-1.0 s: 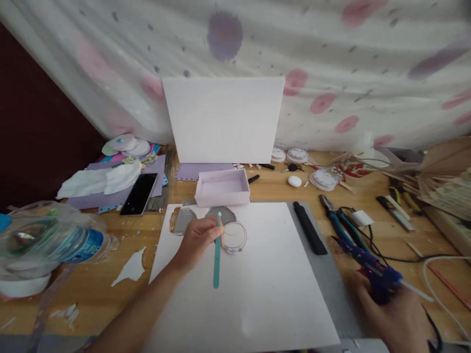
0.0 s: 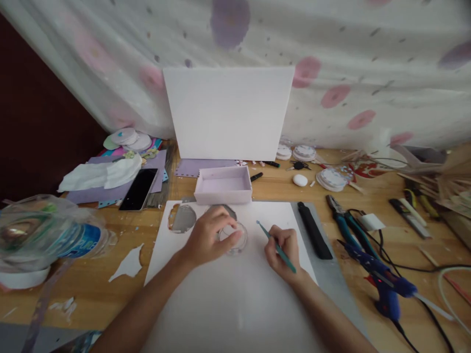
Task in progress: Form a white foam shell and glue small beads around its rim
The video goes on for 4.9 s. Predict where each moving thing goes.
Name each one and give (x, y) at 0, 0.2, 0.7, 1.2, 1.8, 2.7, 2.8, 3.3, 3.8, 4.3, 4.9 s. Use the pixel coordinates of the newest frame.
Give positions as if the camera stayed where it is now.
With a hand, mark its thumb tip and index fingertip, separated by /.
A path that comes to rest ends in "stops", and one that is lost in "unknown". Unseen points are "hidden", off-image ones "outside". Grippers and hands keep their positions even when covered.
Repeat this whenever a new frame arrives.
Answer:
teal tweezers: (277, 248) (280, 246) (272, 255) (267, 262) (265, 266) (264, 267) (265, 267) (265, 263) (274, 257) (284, 229) (286, 226)
round white foam shell with beaded rim: (233, 238) (233, 238) (233, 237) (234, 238) (233, 238) (234, 239) (233, 239) (233, 239) (233, 240) (232, 251) (232, 251)
small pale bead: (258, 222) (252, 235) (245, 244) (243, 247) (243, 247) (243, 249) (243, 249) (244, 246) hidden hidden hidden
left hand: (241, 234)/(236, 232) (240, 261)/(242, 215) (235, 255)/(245, 224) (235, 256)/(245, 227) (235, 256)/(245, 227) (235, 256)/(245, 227) (236, 255)/(245, 227) (236, 255)/(245, 227) (233, 256)/(246, 228) (214, 209)/(214, 191) (207, 214)/(210, 220)
right hand: (267, 239)/(278, 246) (270, 237)/(280, 242) (260, 250)/(272, 248) (258, 259)/(266, 255) (258, 260)/(262, 261) (257, 262)/(263, 261) (257, 262)/(263, 261) (258, 259)/(264, 257) (262, 253)/(272, 252) (275, 223)/(285, 226) (277, 223)/(279, 218)

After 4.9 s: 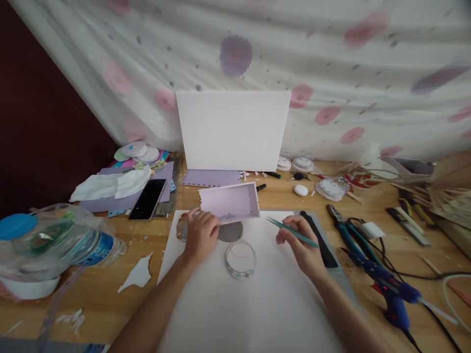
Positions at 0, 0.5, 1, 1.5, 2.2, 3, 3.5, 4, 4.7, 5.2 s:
teal tweezers: (293, 232) hidden hidden hidden (286, 228) (281, 234) (274, 237) (271, 238) (261, 249) (236, 247)
round white foam shell with beaded rim: (241, 259) (241, 259) (241, 259) (241, 259) (241, 259) (242, 288) stops
small pale bead: hidden hidden hidden hidden (258, 218) (257, 226) (248, 230) (246, 232) (244, 231) (233, 226)
left hand: (216, 222)/(219, 228) (215, 225)/(219, 232) (215, 224)/(218, 231) (216, 223)/(219, 229) (217, 214)/(221, 211) (245, 310)/(258, 265) (248, 235)/(249, 232) (243, 232)/(246, 236) (244, 230)/(247, 243) (234, 226)/(236, 237)
right hand: (283, 229)/(285, 225) (244, 217)/(245, 221) (243, 215)/(242, 220) (242, 214)/(240, 219) (278, 227)/(291, 230) (276, 232)/(286, 235) (268, 236)/(278, 238) (265, 238)/(274, 239) (258, 244)/(259, 249) (332, 284)/(338, 285)

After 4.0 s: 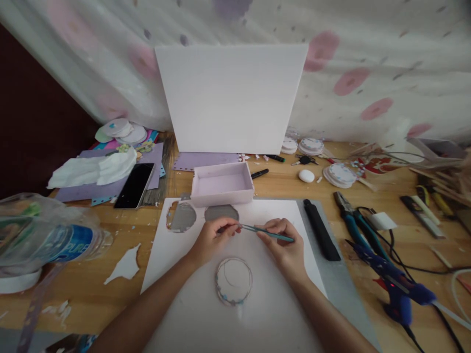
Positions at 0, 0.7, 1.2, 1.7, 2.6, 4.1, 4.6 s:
blue hot glue gun: (395, 282) (395, 282) (395, 282) (343, 255) (283, 224) (280, 225) (279, 226)
teal tweezers: (269, 233) (256, 246) (228, 244) (223, 255) stops
small pale bead: (241, 226) (238, 226) (226, 220) (231, 228) (233, 226) stops
left hand: (237, 226)/(241, 229) (238, 226)/(241, 239) (227, 220)/(228, 232) (230, 231)/(228, 243) (232, 234)/(225, 244) stops
right hand: (261, 233)/(272, 235) (253, 240)/(253, 248) (335, 286)/(343, 290) unknown

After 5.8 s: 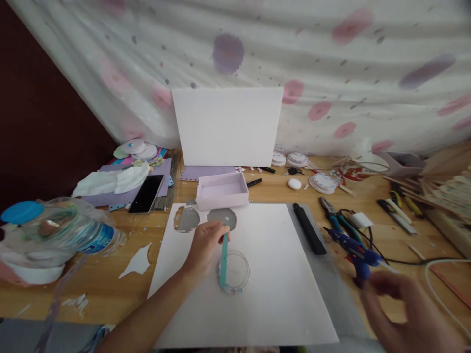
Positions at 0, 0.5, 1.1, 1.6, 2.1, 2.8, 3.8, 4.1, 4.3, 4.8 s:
teal tweezers: (224, 255) (251, 275) (284, 244) (265, 251) (260, 251) (260, 253) (258, 256) (259, 256) (272, 246) (281, 235)
round white foam shell with beaded rim: (234, 272) (234, 272) (233, 267) (230, 241) (229, 241) (230, 241) (230, 241) (229, 241) (231, 245) (230, 246)
small pale bead: (226, 225) (244, 229) (256, 226) (242, 240) (241, 241) (241, 241) (241, 242) (240, 241) hidden hidden
left hand: (228, 229)/(225, 242) (248, 242)/(238, 258) (237, 286)/(246, 243) (235, 256)/(237, 221) (235, 255)/(236, 222) (235, 254)/(236, 222) (235, 254)/(236, 222) (234, 254)/(236, 222) (232, 258)/(240, 225) (225, 261)/(248, 230)

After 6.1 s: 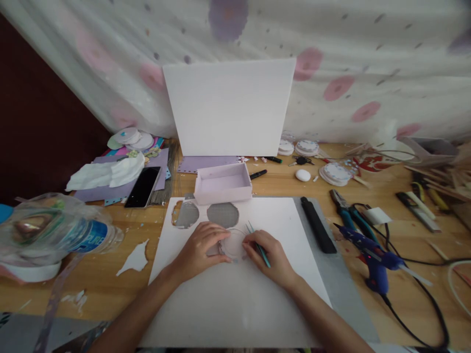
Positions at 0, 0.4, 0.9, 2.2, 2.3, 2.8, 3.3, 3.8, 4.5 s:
teal tweezers: (258, 245) (277, 235) hidden (251, 212) (261, 214) (263, 215) (265, 217) (267, 218) (270, 220)
shallow lilac box: (224, 182) (224, 182) (225, 185) (228, 192) (227, 191) (227, 192) (227, 193) (225, 190) (218, 177)
left hand: (232, 262)/(234, 235) (227, 264)/(228, 219) (210, 208)/(218, 207) (208, 214)/(218, 214) (208, 213)/(218, 213) (209, 215)/(219, 215) (209, 214)/(218, 214) (206, 210)/(215, 208) (214, 205)/(213, 188)
right hand: (247, 246)/(245, 247) (272, 228)/(260, 222) unknown

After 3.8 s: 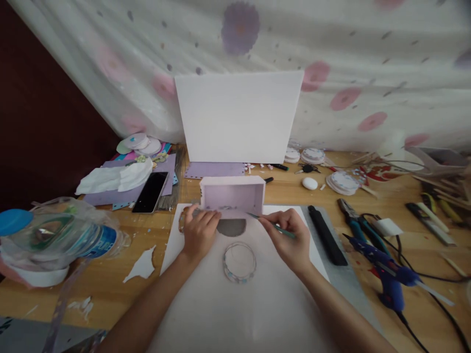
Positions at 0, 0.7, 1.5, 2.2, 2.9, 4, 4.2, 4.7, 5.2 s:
blue hot glue gun: (386, 270) (386, 270) (386, 270) (386, 270) (386, 270) (386, 270) (386, 270) (386, 270) (408, 269)
teal tweezers: (278, 227) (282, 229) (280, 235) (270, 233) (270, 236) (264, 295) (251, 305) (222, 282) (236, 267)
shallow lilac box: (233, 196) (225, 183) stops
small light blue bead: hidden (253, 215) (252, 221) (246, 222) (245, 225) (246, 264) (240, 273) (217, 239) (241, 234)
left hand: (215, 217)/(224, 215) (223, 212)/(223, 195) (241, 224)/(243, 221) (241, 223)/(244, 225) (241, 224)/(246, 227) (257, 276)/(260, 305) (250, 283)/(249, 313) (223, 257)/(226, 281) (245, 247)/(239, 268)
right hand: (263, 220)/(285, 231) (275, 223)/(297, 232) (273, 227)/(295, 238) (264, 230)/(283, 238) (262, 232)/(280, 241) (267, 302)/(258, 313) (258, 318)/(253, 334) unknown

